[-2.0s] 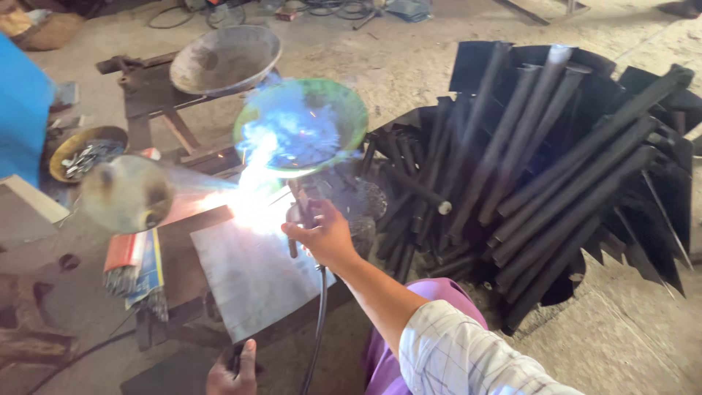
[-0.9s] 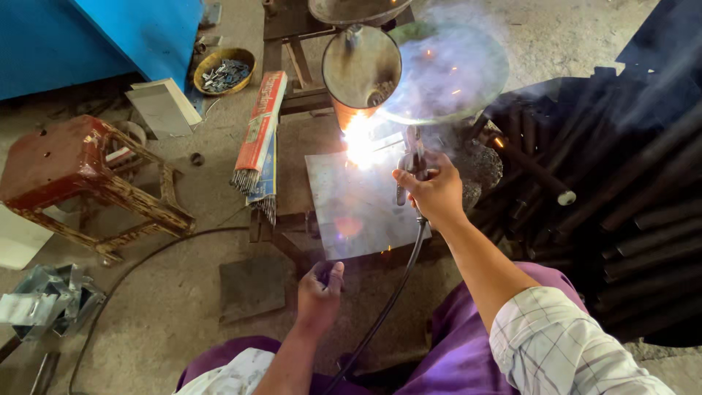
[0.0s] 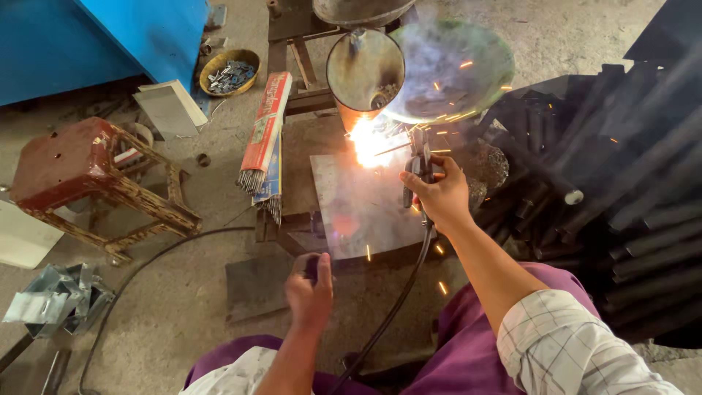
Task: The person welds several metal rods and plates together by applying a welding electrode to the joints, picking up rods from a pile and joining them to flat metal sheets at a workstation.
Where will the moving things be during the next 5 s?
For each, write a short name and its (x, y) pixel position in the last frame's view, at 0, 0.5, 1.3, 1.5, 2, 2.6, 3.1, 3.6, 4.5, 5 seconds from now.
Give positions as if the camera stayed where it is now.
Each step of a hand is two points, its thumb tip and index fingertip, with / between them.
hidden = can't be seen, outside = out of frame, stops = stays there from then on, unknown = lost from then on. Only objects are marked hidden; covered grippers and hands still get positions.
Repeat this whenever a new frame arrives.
welding electrode holder with cable: (419, 165) (417, 166) (465, 157) (463, 148) (417, 172) (396, 172) (394, 166) stops
long steel pipe: (363, 93) (363, 93) (392, 49) (328, 19) (182, 108) (194, 264) (201, 262) stops
curved steel plate: (366, 204) (366, 204) (377, 197) (412, 148) (371, 73) (312, 86) (304, 81) stops
left hand: (326, 257)/(323, 259) (309, 187)/(289, 161) (390, 84)/(396, 46) outside (161, 79)/(123, 66) (174, 278)/(155, 265) stops
right hand: (404, 174)/(423, 161) (399, 176)/(417, 166) (445, 146)/(469, 142) (433, 157)/(476, 129) (389, 204)/(427, 156) (373, 195)/(391, 157) (375, 194)/(404, 154) (372, 197)/(400, 154) (376, 193)/(405, 151) (375, 192)/(400, 155)

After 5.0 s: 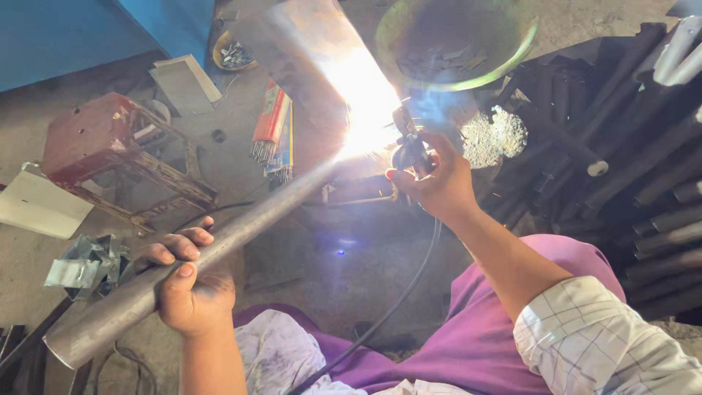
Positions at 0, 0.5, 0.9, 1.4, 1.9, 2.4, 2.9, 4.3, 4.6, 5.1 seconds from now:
welding electrode holder with cable: (411, 145) (414, 147) (412, 147) (413, 149) (418, 147) (409, 148) (413, 148) (391, 139) (428, 129) (426, 126)
long steel pipe: (216, 248) (215, 246) (213, 246) (214, 248) (215, 247) (214, 253) (212, 251) (387, 228) (390, 226) (392, 225)
curved steel plate: (313, 60) (314, 59) (312, 61) (312, 61) (314, 58) (310, 62) (311, 57) (399, 91) (401, 88) (406, 93)
left hand: (187, 269)/(172, 255) (190, 266)/(172, 256) (187, 267)/(171, 255) (189, 267)/(171, 256) (189, 267)/(173, 257) (189, 272)/(171, 261) (189, 267)/(172, 259) (483, 361)/(480, 356) (489, 361)/(485, 355) (483, 363)/(478, 355)
right hand: (391, 174)/(417, 133) (391, 173)/(421, 133) (392, 176)/(420, 136) (393, 176)/(416, 137) (395, 171)/(418, 133) (391, 176)/(418, 135) (390, 175)/(418, 135) (395, 154)/(403, 128) (424, 128)/(428, 117) (421, 132)/(429, 118)

